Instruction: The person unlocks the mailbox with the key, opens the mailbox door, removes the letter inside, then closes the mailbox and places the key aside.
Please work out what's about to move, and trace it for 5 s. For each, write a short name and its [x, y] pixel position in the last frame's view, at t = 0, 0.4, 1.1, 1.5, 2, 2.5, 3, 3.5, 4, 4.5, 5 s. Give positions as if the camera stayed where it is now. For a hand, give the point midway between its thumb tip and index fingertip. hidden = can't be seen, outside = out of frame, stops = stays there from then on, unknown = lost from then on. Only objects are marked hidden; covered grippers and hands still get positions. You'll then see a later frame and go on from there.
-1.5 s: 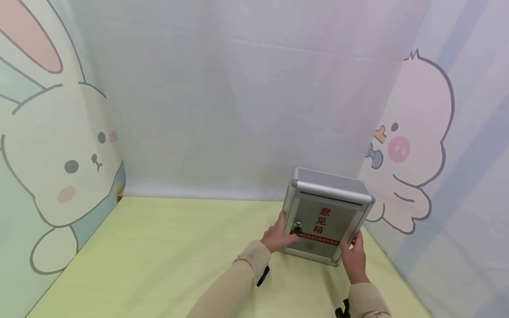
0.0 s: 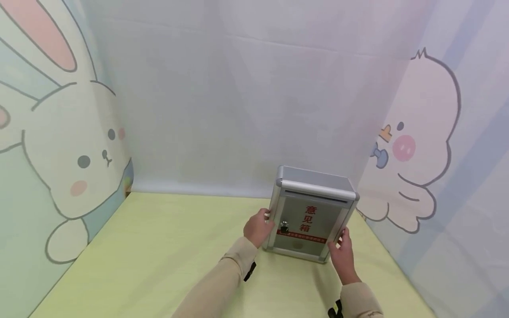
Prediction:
silver metal mailbox: [310, 215] [301, 214] [285, 214] [269, 212] [256, 211] stops
black-headed keys: [284, 228] [284, 228] [284, 228] [284, 228] [284, 228] [284, 228] [284, 228] [228, 227] [227, 224] stops
left hand: [272, 219] [262, 220] [246, 223] [230, 222] [215, 221] stops
right hand: [339, 235] [331, 234] [315, 233] [299, 230] [287, 229] [283, 233] [238, 233] [232, 237] stops

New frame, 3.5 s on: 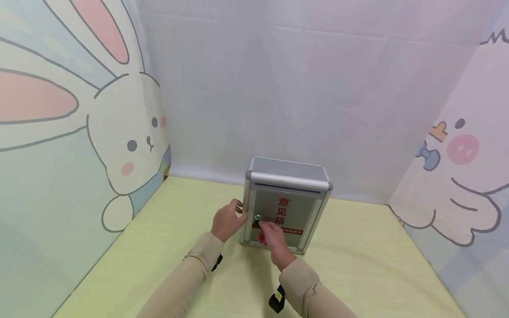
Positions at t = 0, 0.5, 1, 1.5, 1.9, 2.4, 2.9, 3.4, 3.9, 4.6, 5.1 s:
black-headed keys: [258, 222] [258, 218] [256, 218] [255, 219] [256, 220] [257, 220] [258, 221] [259, 225] [260, 232] [272, 252] [274, 252]
right hand: [259, 228] [258, 228] [258, 228] [259, 228] [258, 228] [256, 228] [257, 230] [258, 236] [260, 243] [271, 259] [272, 259]

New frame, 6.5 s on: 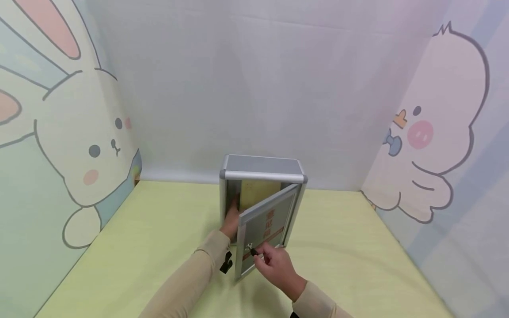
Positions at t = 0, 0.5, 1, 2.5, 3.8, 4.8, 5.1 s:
stack of yellow envelopes: [258, 196] hidden hidden [217, 228] [195, 230] [195, 245] [195, 247]

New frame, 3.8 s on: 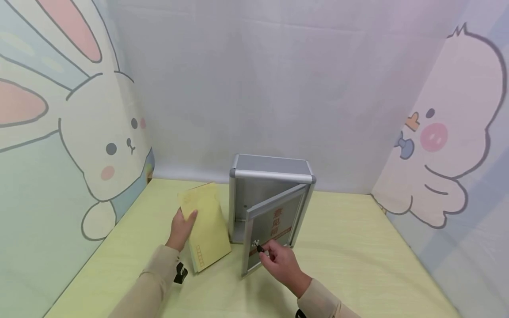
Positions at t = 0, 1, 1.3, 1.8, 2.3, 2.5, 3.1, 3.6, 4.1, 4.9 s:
black-headed keys: [259, 248] [259, 247] [259, 247] [259, 246] [260, 247] [260, 247] [258, 245] [255, 241] [249, 233] [246, 223]
stack of yellow envelopes: [205, 226] [205, 240] [205, 242] [209, 247] stops
left hand: [190, 210] [184, 227] [182, 232] [172, 239] [185, 219] [201, 213] [227, 208] stops
right hand: [262, 258] [261, 257] [260, 257] [260, 256] [261, 256] [260, 256] [259, 254] [255, 251] [249, 243] [246, 234]

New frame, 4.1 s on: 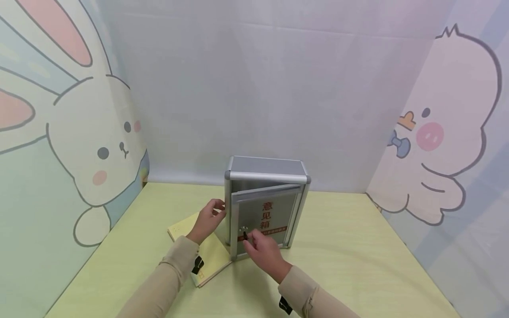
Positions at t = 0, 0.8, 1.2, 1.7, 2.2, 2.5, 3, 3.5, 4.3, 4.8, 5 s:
black-headed keys: [245, 235] [242, 225] [241, 222] stops
right hand: [245, 246] [242, 236] [241, 234] [241, 233] [241, 230] stops

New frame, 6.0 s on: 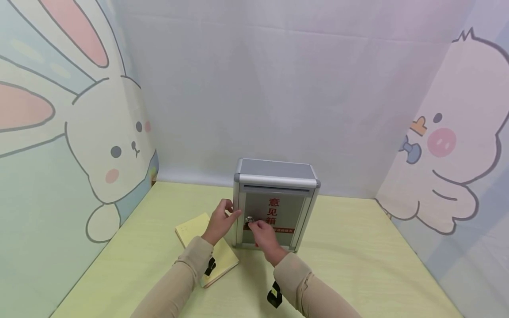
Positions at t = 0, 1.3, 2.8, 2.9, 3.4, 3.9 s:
black-headed keys: [250, 223] [249, 224] [249, 228] [250, 231] [261, 256] [263, 275]
right hand: [250, 230] [250, 231] [252, 235] [253, 236] [265, 261] [269, 281]

